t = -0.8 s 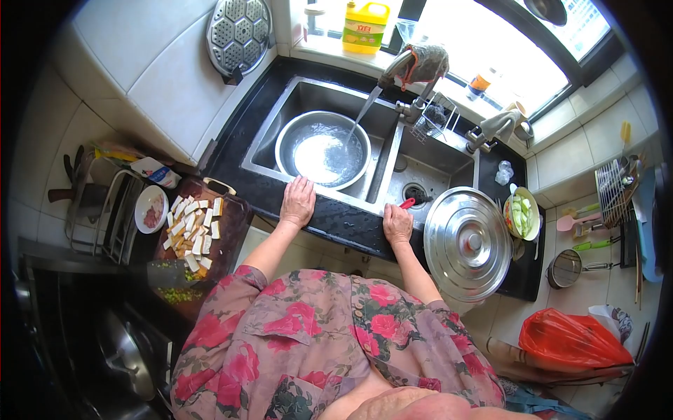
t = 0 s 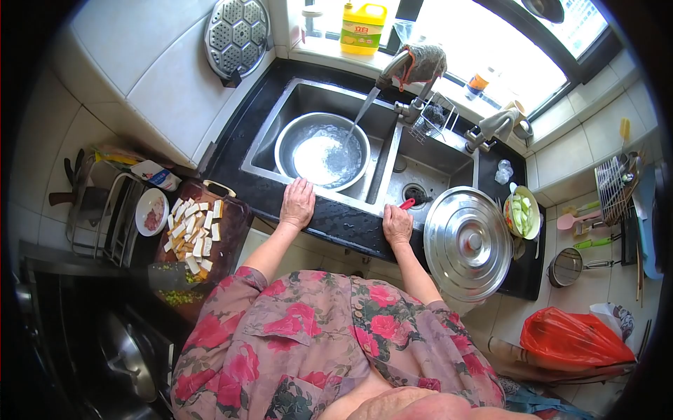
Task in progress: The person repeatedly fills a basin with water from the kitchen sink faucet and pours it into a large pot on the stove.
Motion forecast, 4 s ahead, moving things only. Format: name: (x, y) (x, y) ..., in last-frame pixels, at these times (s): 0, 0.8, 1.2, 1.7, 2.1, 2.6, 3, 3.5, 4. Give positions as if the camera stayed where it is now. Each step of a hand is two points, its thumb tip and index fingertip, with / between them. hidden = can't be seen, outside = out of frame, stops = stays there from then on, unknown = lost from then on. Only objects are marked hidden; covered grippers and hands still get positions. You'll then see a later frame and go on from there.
metal faucet handle: (401, 108) (401, 108) (401, 108) (401, 108) (397, 110) (389, 101) stops
left hand: (313, 194)/(310, 183) (313, 193)/(311, 182) (313, 194)/(311, 182) (296, 160)/(289, 152) (284, 149)/(276, 154) (281, 152)/(276, 154) (279, 153)/(279, 154) (278, 132)/(281, 134) (262, 132)/(264, 133)
right hand: (387, 207)/(389, 213) (386, 208)/(388, 213) (385, 208)/(388, 209) (379, 164)/(381, 158) (373, 104)/(382, 93) (374, 123)/(378, 122) (364, 133)/(368, 142) (380, 121)/(383, 131) (390, 118)/(391, 131)

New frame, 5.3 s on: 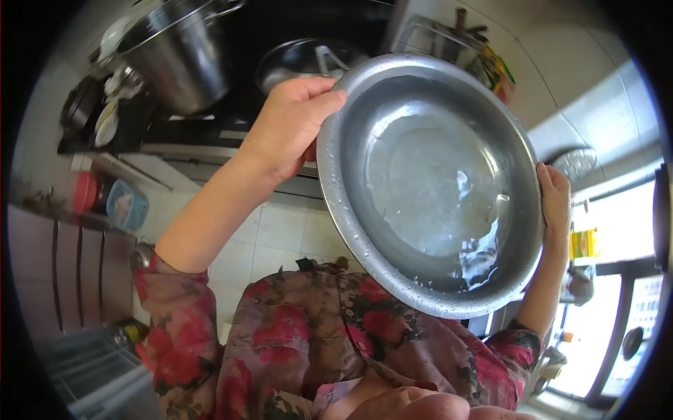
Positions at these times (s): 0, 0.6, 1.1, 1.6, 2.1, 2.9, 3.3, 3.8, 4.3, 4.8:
stainless steel basin: (433, 186) (234, 88) (173, 8) outside (132, 4) outside outside (270, 91) (428, 362) (350, 338)
left hand: (346, 98)/(356, 96) (122, 72)/(138, 67) (97, 30)/(98, 32) (104, 28)/(105, 28) (107, 30)/(105, 32) (120, 38)/(114, 38) (111, 33)/(129, 23) (109, 69)/(146, 39) (196, 187)/(201, 195) (197, 167)/(209, 173)
right hand: (542, 164)/(532, 172) outside outside outside unknown

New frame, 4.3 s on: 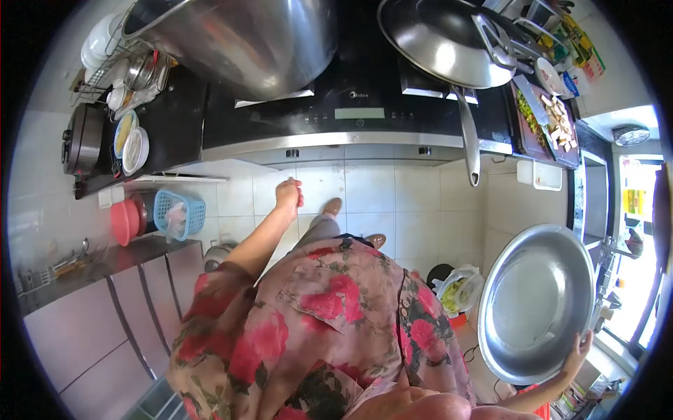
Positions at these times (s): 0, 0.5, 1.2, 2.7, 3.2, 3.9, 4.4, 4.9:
stainless steel basin: (537, 304) (464, 286) (442, 281) (430, 273) (419, 282) (412, 292) (419, 297) (449, 292)
left hand: (293, 176)/(303, 184) (279, 150)/(297, 154) (285, 144)/(296, 152) (123, 42)/(135, 40) outside outside (155, 91)/(164, 87) (332, 205)/(339, 206)
right hand: (576, 333)/(584, 326) (483, 325)/(484, 324) (458, 318)/(458, 318) (435, 322)/(437, 322) (421, 339)/(425, 339) (412, 345)/(415, 347) (415, 348)/(418, 348) (441, 343)/(445, 342)

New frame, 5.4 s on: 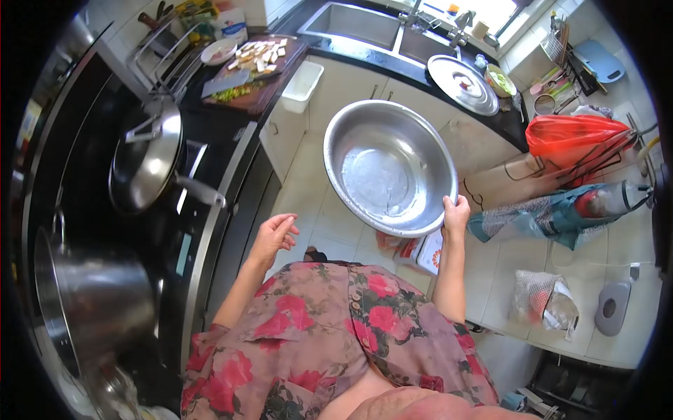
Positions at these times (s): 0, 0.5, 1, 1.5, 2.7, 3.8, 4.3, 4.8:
stainless steel basin: (390, 168) (379, 95) (359, 30) (355, 26) (356, 47) stops
left hand: (291, 219)/(296, 219) (333, 104)/(330, 112) (331, 45)/(333, 47) (334, 30)/(335, 34) (385, 27)/(377, 25) (405, 21)/(398, 25) (374, 42)/(373, 38) (356, 50)/(352, 50)
right hand: (444, 195)/(447, 195) (433, 117)/(435, 116) (415, 54)/(416, 55) (401, 66)/(407, 62) stops

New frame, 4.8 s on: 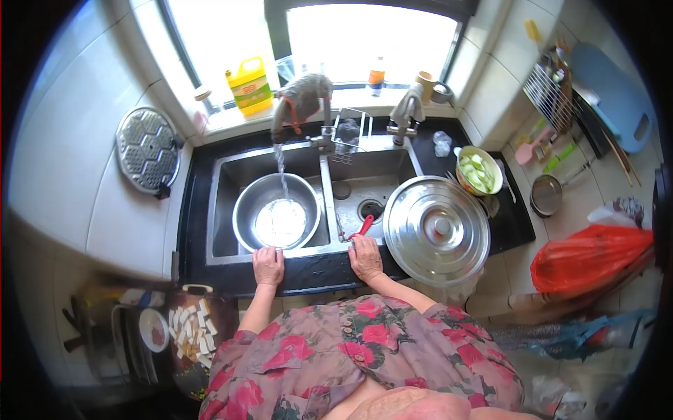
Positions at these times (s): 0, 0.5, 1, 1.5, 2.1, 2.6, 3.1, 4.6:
left hand: (280, 252)/(275, 250) (280, 250)/(277, 252) (279, 248)/(275, 251) (395, 327)/(401, 316) outside outside outside outside
right hand: (351, 249)/(354, 239) (359, 255)/(363, 242) (420, 358)/(422, 352) outside outside outside outside outside

